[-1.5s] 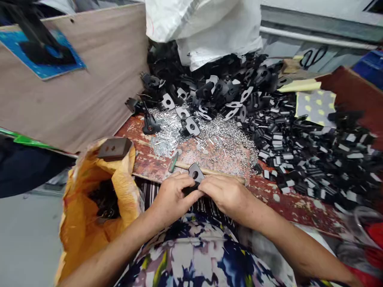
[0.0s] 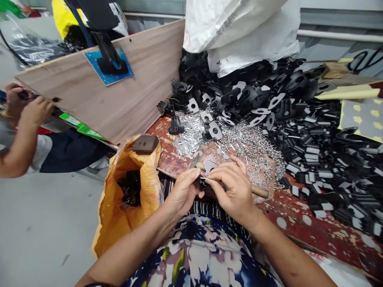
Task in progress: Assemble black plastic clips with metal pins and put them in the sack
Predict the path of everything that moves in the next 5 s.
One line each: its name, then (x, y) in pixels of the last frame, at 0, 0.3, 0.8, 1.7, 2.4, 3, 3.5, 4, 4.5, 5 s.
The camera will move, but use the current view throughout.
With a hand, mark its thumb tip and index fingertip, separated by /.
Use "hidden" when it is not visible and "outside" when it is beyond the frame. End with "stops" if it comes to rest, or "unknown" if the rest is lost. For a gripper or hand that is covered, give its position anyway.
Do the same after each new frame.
small hammer with green head and wooden handle: (227, 178) (227, 178) (222, 176) (219, 179) (227, 179) stops
black plastic clip with holed plate: (206, 174) (203, 177) (179, 195) (182, 187) hidden hidden hidden hidden hidden hidden
black plastic clip with holed plate: (214, 131) (214, 131) (214, 131) (214, 131) (214, 131) (206, 163) (214, 179) (215, 187) (228, 181) (223, 187)
small black plastic lever: hidden hidden hidden hidden hidden hidden (297, 168) (303, 163) (233, 184) (226, 192)
left hand: (201, 170)/(203, 176) (201, 174)/(198, 182) (172, 187)/(177, 183) (177, 173)/(177, 185) unknown
right hand: (211, 178)/(209, 183) (206, 186)/(199, 191) (218, 177)/(217, 175) (228, 189)/(216, 171) (223, 149)/(222, 144) (219, 163)/(219, 149) (293, 166)/(294, 166) (301, 165)/(297, 157) (237, 185)/(232, 182) (235, 196)/(227, 186)

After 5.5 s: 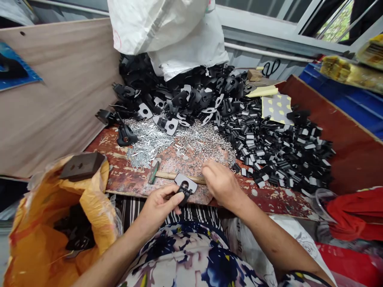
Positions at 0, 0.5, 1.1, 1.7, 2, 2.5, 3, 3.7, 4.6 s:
black plastic clip with holed plate: (185, 187) (183, 187) (176, 185) (164, 190) (168, 185) (169, 191) (166, 186) (159, 180) (151, 184)
small black plastic lever: (184, 192) (181, 193) (168, 191) (154, 195) (162, 192) (162, 196) (156, 193) hidden hidden
left hand: (185, 194)/(184, 199) (183, 193)/(180, 202) (177, 194)/(174, 201) (165, 193)/(161, 202) (169, 192)/(163, 202) (165, 196)/(159, 207) (160, 188)/(159, 192) (151, 181)/(156, 189) (143, 191)/(146, 195)
right hand: (208, 169)/(203, 175) (214, 160)/(209, 161) (198, 169)/(192, 166) (201, 160)/(198, 163) (178, 197)/(168, 195) (207, 166)/(199, 168) (203, 154)/(197, 144) (155, 192)/(146, 192) (146, 201)/(138, 204)

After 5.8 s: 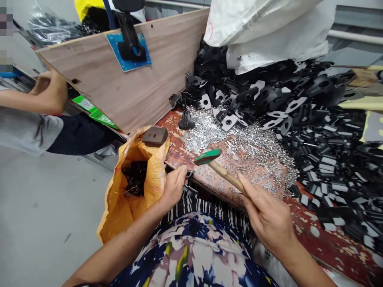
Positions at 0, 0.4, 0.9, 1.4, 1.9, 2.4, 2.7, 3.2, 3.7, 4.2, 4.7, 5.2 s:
small hammer with green head and wooden handle: (235, 181) (225, 180) (238, 181) (238, 181) (238, 181) (238, 181) (238, 181) (238, 181) (238, 181) (238, 181) (238, 181) hidden
black plastic clip with holed plate: (228, 122) (228, 122) (226, 113) (204, 183) (216, 164) (222, 166) (252, 176) (251, 173) (250, 173) (246, 174) (235, 165) (229, 158)
small black plastic lever: hidden hidden hidden hidden (325, 129) (265, 183) (270, 175) (263, 176) (260, 175) (251, 173) (236, 163) (230, 159)
left hand: (186, 168)/(186, 180) (180, 167)/(182, 174) (156, 163)/(157, 161) (212, 170)/(212, 170) (219, 154)/(217, 158) (230, 159)/(224, 162) (268, 178)/(262, 183) (267, 177)/(260, 183) (263, 178)/(256, 179) (258, 177)/(243, 181) (238, 156)/(231, 164) (232, 150)/(227, 159)
right hand: (241, 196)/(234, 177) (235, 188)/(228, 177) (225, 111)/(227, 110) (260, 144)/(256, 137) (332, 132)/(318, 128) (271, 188)/(261, 185) (279, 175)/(270, 169) (269, 181)/(259, 171) (290, 173)/(285, 174) (277, 172)/(272, 175) (287, 164)/(280, 165) (244, 160)/(233, 160)

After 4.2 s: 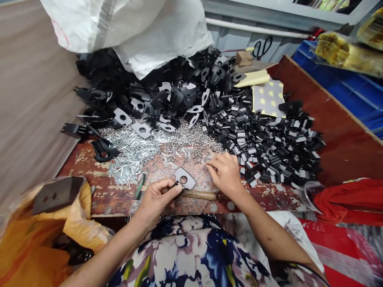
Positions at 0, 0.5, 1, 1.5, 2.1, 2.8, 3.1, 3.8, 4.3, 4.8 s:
small hammer with green head and wooden handle: (178, 192) (178, 192) hidden hidden (174, 192) (166, 199) (162, 204) (177, 202) stops
black plastic clip with holed plate: (184, 180) (165, 180) (150, 179) (140, 183) (121, 233) (122, 228) (121, 232) hidden hidden hidden
black plastic clip with holed plate: (194, 120) (194, 120) (194, 120) (194, 120) (194, 120) (194, 120) (194, 120) (194, 120) (166, 198) (173, 193)
small black plastic lever: (178, 186) (157, 187) (146, 189) (135, 192) hidden hidden hidden hidden hidden hidden
left hand: (183, 187)/(174, 196) (155, 181)/(155, 189) (144, 179)/(149, 186) (129, 187)/(136, 192) (112, 217)/(122, 218) (113, 213)/(121, 225) (115, 214)/(121, 226) unknown
right hand: (204, 167)/(203, 171) (210, 156)/(206, 158) (159, 185)/(148, 191) (135, 202)/(138, 204) (186, 196)/(188, 193) (183, 208)/(162, 200) (180, 208)/(168, 198) (193, 122)/(190, 125) (199, 190)/(184, 187) (233, 161)/(226, 157)

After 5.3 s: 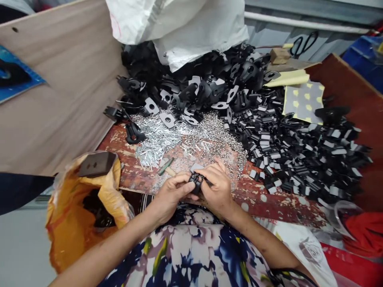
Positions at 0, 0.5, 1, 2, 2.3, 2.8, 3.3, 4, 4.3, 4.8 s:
black plastic clip with holed plate: (196, 177) (182, 176) (181, 175) (172, 171) (164, 170) (162, 173) (166, 169) (157, 169) (158, 168) (154, 169)
small black plastic lever: (199, 179) (183, 180) (180, 180) (169, 180) (160, 177) (157, 179) (161, 177) (158, 177) (160, 176) hidden
left hand: (198, 184)/(199, 187) (183, 183)/(184, 186) (181, 183)/(180, 186) (170, 177)/(166, 186) (160, 174)/(162, 179) (150, 166)/(161, 175) (158, 169)/(162, 176) (157, 165)/(163, 171) (158, 165)/(164, 170) (158, 170)/(156, 178)
right hand: (201, 176)/(191, 176) (195, 173)/(184, 170) (215, 150)/(214, 152) (196, 149)/(191, 150) (200, 146)/(197, 147) (208, 145)/(204, 145) (214, 138)/(207, 139) (173, 165)/(164, 170) (166, 169)/(164, 175) (155, 180)/(159, 189)

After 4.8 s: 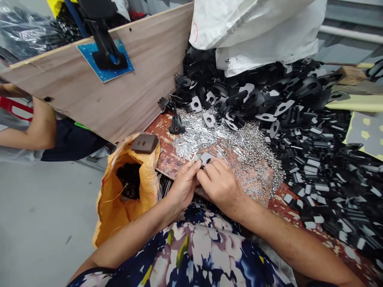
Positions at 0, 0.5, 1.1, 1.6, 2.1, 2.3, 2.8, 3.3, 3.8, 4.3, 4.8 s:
small hammer with green head and wooden handle: (221, 191) (218, 187) (210, 190) (210, 189) (224, 186) stops
black plastic clip with holed plate: (205, 162) (175, 198) (179, 190) (179, 193) hidden hidden hidden hidden hidden hidden hidden
black plastic clip with holed plate: (231, 124) (231, 124) (231, 124) (231, 124) (231, 124) (229, 122) (213, 178) (211, 177) (212, 177) (223, 171) (222, 171)
small black plastic lever: hidden hidden hidden hidden hidden hidden hidden (275, 141) (273, 144) (231, 170) (223, 177)
left hand: (205, 164)/(198, 170) (170, 180)/(176, 182) (177, 175)/(176, 187) (177, 175)/(176, 187) (127, 176)/(127, 175) (158, 174)/(158, 174) (212, 169)/(211, 170) (205, 178)/(204, 176) (210, 182)/(208, 183) (228, 180)/(225, 183) (224, 178)/(223, 183)
right hand: (201, 172)/(200, 181) (222, 193)/(228, 193) (225, 199)/(215, 182) (221, 199)/(212, 184) (234, 144)/(230, 141) (235, 127)/(230, 127) (250, 159)/(239, 156) (270, 140)/(273, 139) (274, 149)/(264, 142) (230, 167)/(226, 167) (228, 178)/(218, 172)

